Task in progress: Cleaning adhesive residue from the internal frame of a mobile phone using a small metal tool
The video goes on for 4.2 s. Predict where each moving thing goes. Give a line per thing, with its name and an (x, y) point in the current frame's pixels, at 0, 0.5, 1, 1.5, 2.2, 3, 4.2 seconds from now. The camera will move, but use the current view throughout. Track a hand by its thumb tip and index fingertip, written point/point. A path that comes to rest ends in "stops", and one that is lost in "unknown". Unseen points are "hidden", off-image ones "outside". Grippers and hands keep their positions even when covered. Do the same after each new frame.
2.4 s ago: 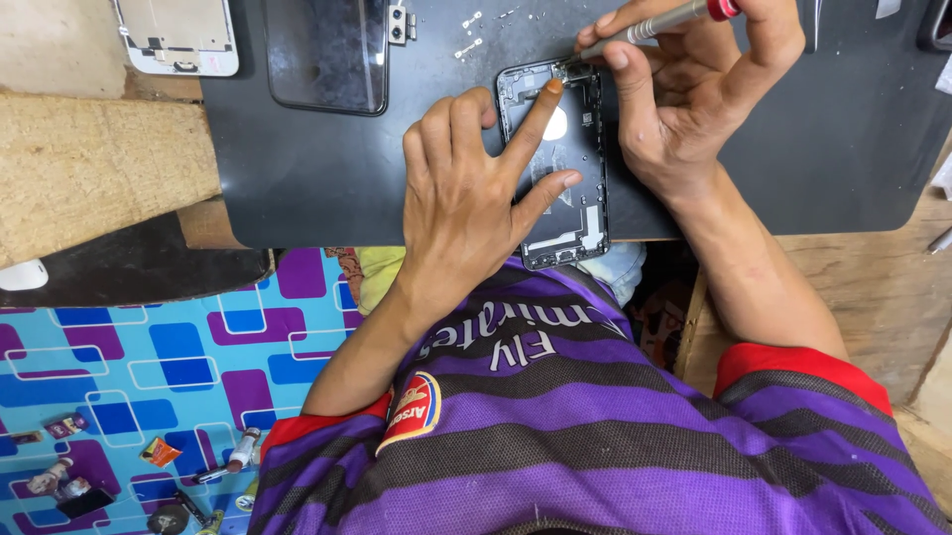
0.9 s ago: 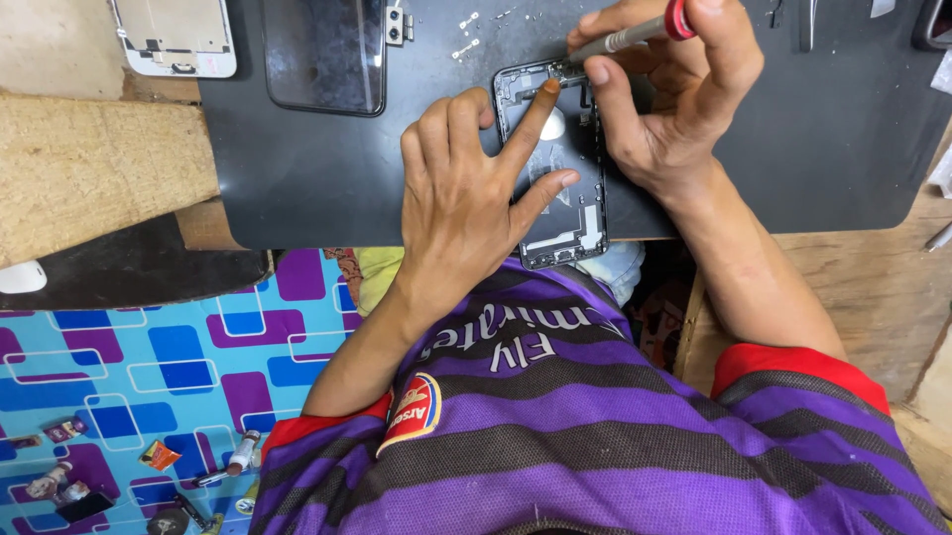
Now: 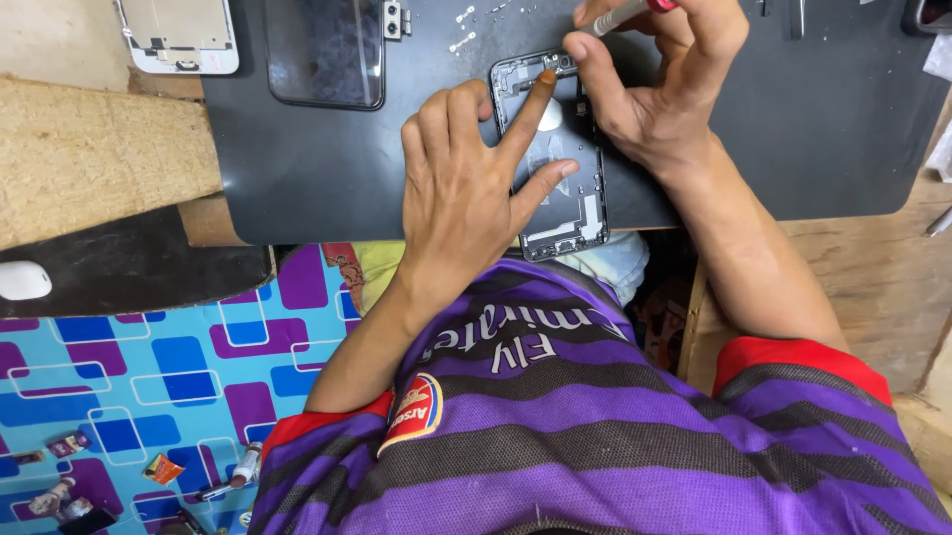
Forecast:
silver screwdriver with red cap: (619, 16) (614, 27) (607, 29) (606, 21) (631, 1) outside (637, 17)
right hand: (584, 32)/outside (584, 38)/(654, 6) (579, 31)/outside (578, 28)/outside (595, 17)/outside (617, 7)/outside outside

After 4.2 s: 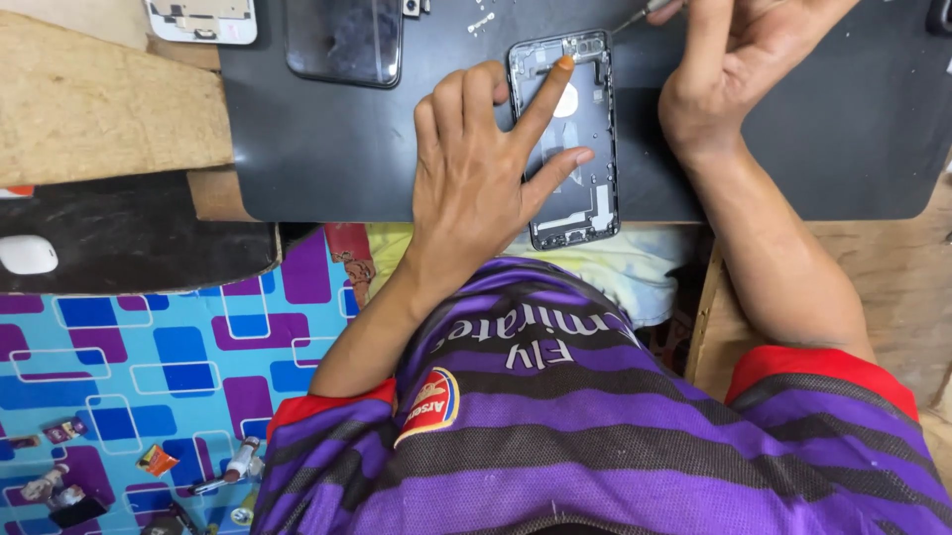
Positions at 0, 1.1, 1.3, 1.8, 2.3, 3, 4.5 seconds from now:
open black phone housing: (564, 138) (567, 135) (565, 137) (565, 137) (566, 138) (563, 141) (593, 122)
silver screwdriver with red cap: (656, 4) (713, 1) outside (639, 24) (657, 13) (603, 178) (730, 81)
left hand: (589, 148)/(561, 62) (538, 148)/(508, 81) (530, 152)/(506, 86) (528, 155)/(509, 93) (524, 164)/(521, 105) (505, 187)/(528, 150) (525, 161)/(482, 89)
right hand: outside outside outside (606, 28)/(608, 29) (632, 16)/(672, 44) (531, 234)/(622, 192) (655, 200)/(664, 57)

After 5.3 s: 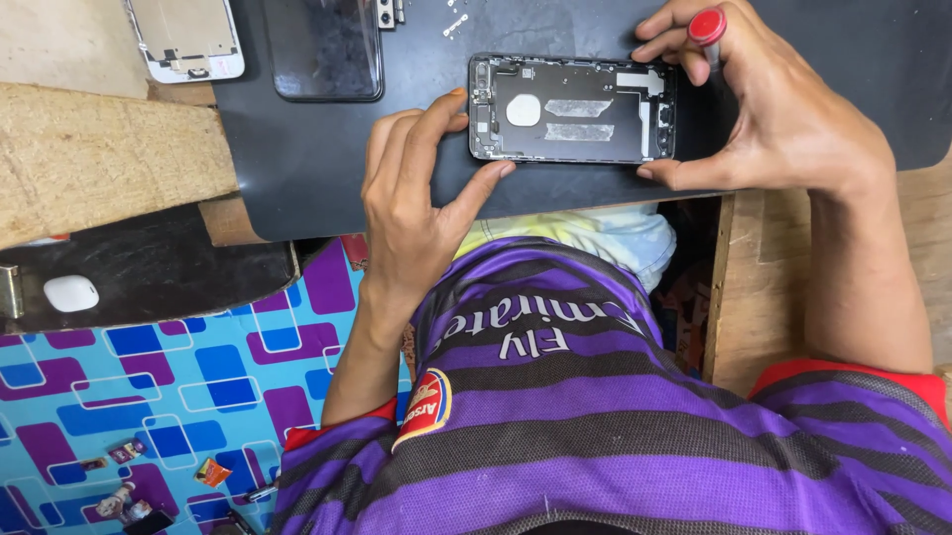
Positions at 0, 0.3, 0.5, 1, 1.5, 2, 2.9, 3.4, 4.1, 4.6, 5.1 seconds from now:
open black phone housing: (573, 108) (574, 124) (581, 127) (580, 124) (548, 93) (541, 107) (504, 121) (501, 113) stops
silver screwdriver with red cap: (711, 52) (691, 102) (685, 131) (677, 144) (627, 171) (735, 75) outside hidden hidden hidden hidden
left hand: (510, 159)/(462, 97) (510, 161)/(478, 111) (515, 145)/(499, 94) (507, 102)/(525, 65) (567, 157)/(513, 21) (531, 180)/(493, 55) (495, 193)/(460, 87) (496, 182)/(456, 88) (516, 175)/(441, 77) stops
right hand: (645, 180)/(655, 51) (632, 194)/(665, 108) (623, 207)/(684, 155) (614, 182)/(657, 147) (579, 189)/(583, 171) (729, 69)/(716, 96) outside outside outside outside unknown

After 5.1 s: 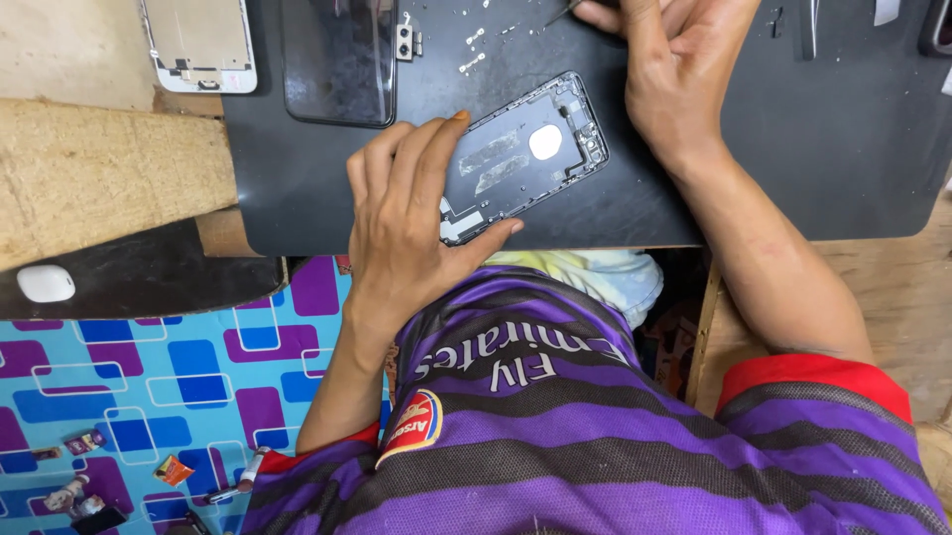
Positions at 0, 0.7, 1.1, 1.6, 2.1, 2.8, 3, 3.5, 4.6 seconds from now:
open black phone housing: (515, 158) (515, 155) (515, 157) (516, 155) (515, 156) (516, 156) (517, 158) (522, 171) (536, 164)
silver screwdriver with red cap: hidden outside outside outside outside outside outside outside (651, 146)
left hand: (525, 217)/(463, 121) (525, 217)/(462, 121) (525, 216)/(463, 121) (524, 216)/(462, 120) (524, 217)/(462, 122) (525, 217)/(462, 122) (526, 218)/(462, 123) (533, 228)/(474, 133) (548, 221)/(498, 125)

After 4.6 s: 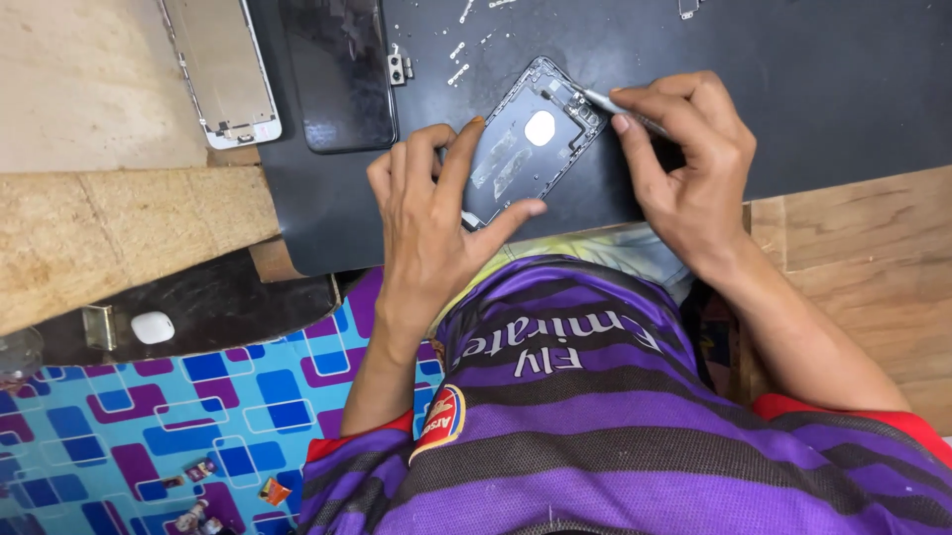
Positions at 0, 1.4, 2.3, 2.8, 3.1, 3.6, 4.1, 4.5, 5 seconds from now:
silver screwdriver with red cap: (632, 114) (610, 110) stops
left hand: (542, 202)/(481, 123) (480, 152)/(484, 120) (475, 151)/(481, 119) (478, 150)/(481, 119) (478, 151)/(482, 120) (479, 152)/(482, 119) (508, 140)/(490, 111) (523, 78)/(514, 82) (517, 75)/(515, 81)
right hand: (624, 110)/(619, 98) (606, 106)/(602, 94) (592, 105)/(599, 96) (594, 99)/(599, 90) (591, 104)/(597, 92) (588, 95)/(604, 98) stops

